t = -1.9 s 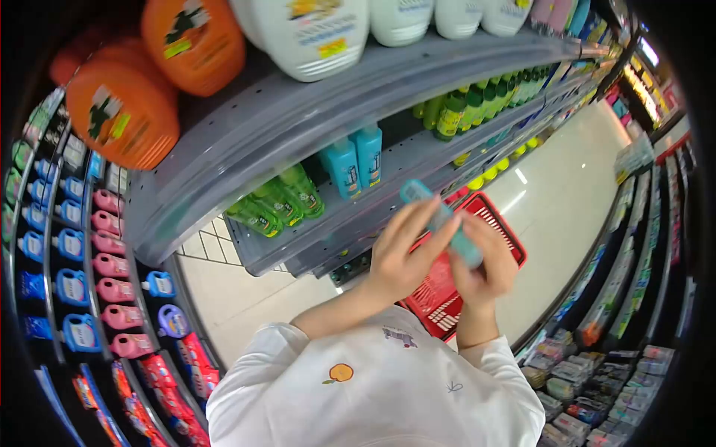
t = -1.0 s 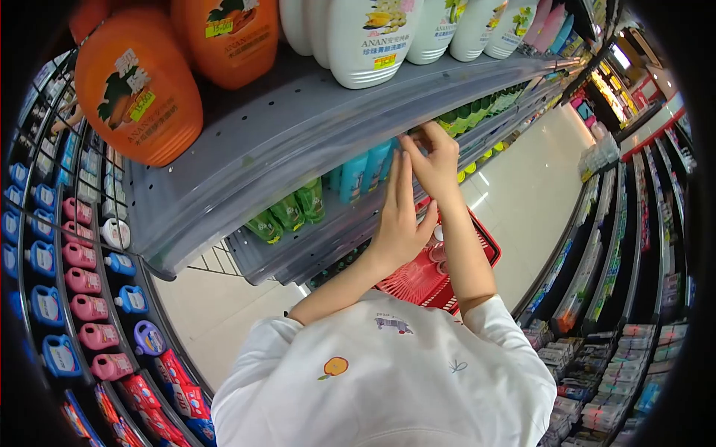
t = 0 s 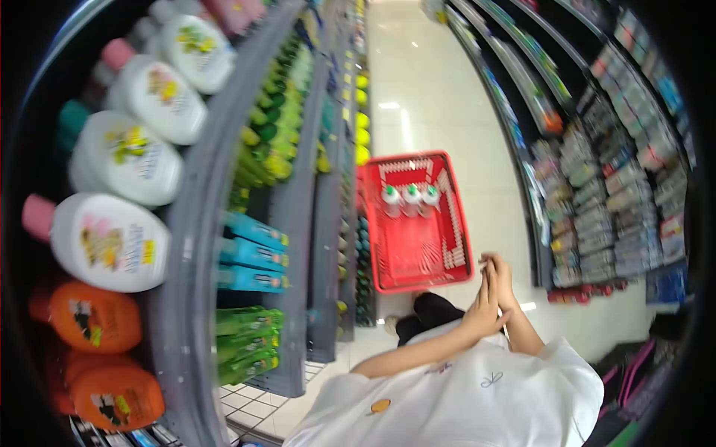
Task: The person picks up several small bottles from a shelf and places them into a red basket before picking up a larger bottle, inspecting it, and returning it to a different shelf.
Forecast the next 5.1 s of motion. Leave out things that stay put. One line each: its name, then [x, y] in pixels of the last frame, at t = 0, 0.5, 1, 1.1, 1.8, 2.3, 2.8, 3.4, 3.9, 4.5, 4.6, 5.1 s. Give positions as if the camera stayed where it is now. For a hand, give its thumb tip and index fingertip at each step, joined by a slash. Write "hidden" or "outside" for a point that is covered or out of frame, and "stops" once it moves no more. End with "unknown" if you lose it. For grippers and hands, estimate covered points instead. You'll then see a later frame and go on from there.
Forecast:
white bottle with green cap: [431, 199] [431, 199] [431, 199] [431, 199] [435, 208] [511, 219] [574, 173] [524, 86] [485, 43] [451, 7] [446, 2] outside
left hand: [512, 313]/[488, 272] [523, 267]/[498, 238] [456, 238]/[444, 223] [445, 226]/[436, 217] [441, 224]/[423, 202] [505, 241]/[491, 220] [566, 188]/[559, 169] [527, 102]/[515, 90] [486, 55]/[477, 48] [454, 20]/[446, 13] [450, 14]/[443, 8] [431, 2]/outside
right hand: [489, 261]/[483, 258] [493, 228]/[487, 223] [467, 205]/[459, 192] [450, 203]/[442, 188] [443, 208]/[439, 201] [525, 215]/[509, 194] [581, 180]/[574, 159] [527, 87]/[521, 80] [486, 45]/[482, 40] [449, 9]/[449, 7] [445, 4]/[445, 2] outside

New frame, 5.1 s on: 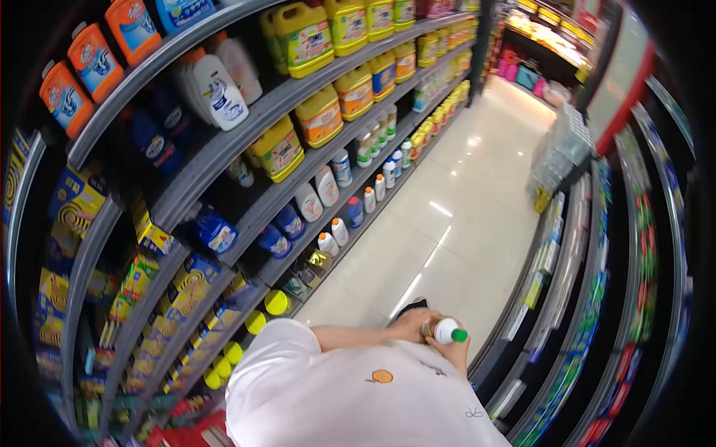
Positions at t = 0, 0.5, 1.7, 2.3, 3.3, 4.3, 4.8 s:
white bottle with green cap: [443, 331] [470, 254] [254, 184] hidden [249, 175] stops
left hand: [429, 339]/[439, 317] [461, 265]/[464, 242] [259, 187]/[245, 181] [255, 176]/[248, 172] [373, 256]/[363, 251] [343, 435]/[334, 431] outside
right hand: [426, 339]/[442, 321] [458, 263]/[468, 241] [246, 188]/[251, 166] [242, 178]/[242, 164] [366, 262]/[356, 252] outside outside

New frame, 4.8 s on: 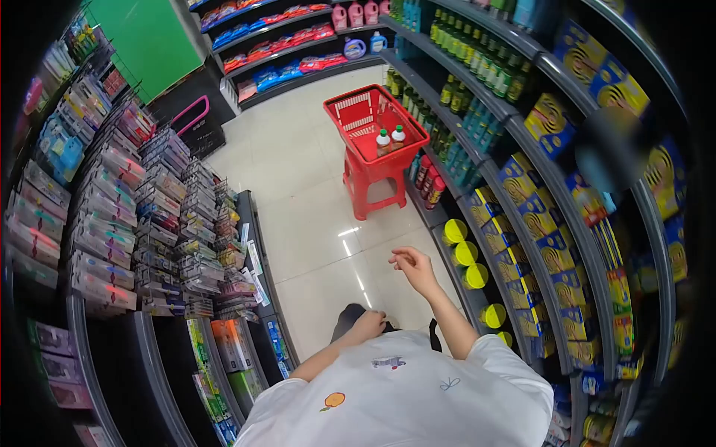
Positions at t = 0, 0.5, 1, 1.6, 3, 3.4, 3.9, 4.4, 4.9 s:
white bottle with green cap: [383, 142] [383, 142] [383, 142] [378, 134] [370, 398] outside outside outside hidden
left hand: [383, 322]/[382, 319] [380, 185]/[383, 184] [369, 141]/[371, 135] [373, 140]/[384, 129] [364, 379]/[389, 400] outside outside outside outside
right hand: [396, 258]/[393, 252] [397, 179]/[397, 175] [386, 130]/[390, 124] [379, 134]/[384, 129] [369, 387]/[381, 415] outside outside outside unknown

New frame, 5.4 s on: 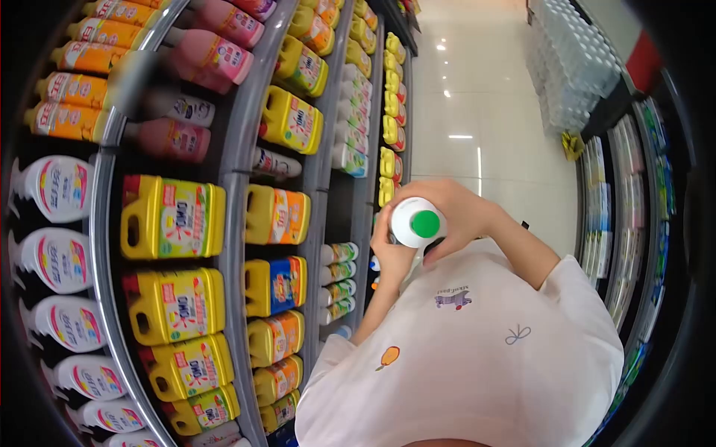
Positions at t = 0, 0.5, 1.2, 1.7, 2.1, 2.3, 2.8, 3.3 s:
white bottle with green cap: [414, 223] [394, 85] outside outside outside outside outside outside
left hand: [420, 229]/[392, 203] [406, 100]/[385, 80] outside outside outside outside outside [425, 109]/[424, 123]
right hand: [424, 255]/[400, 208] [385, 74]/[370, 50] outside outside outside outside outside [421, 80]/[421, 78]

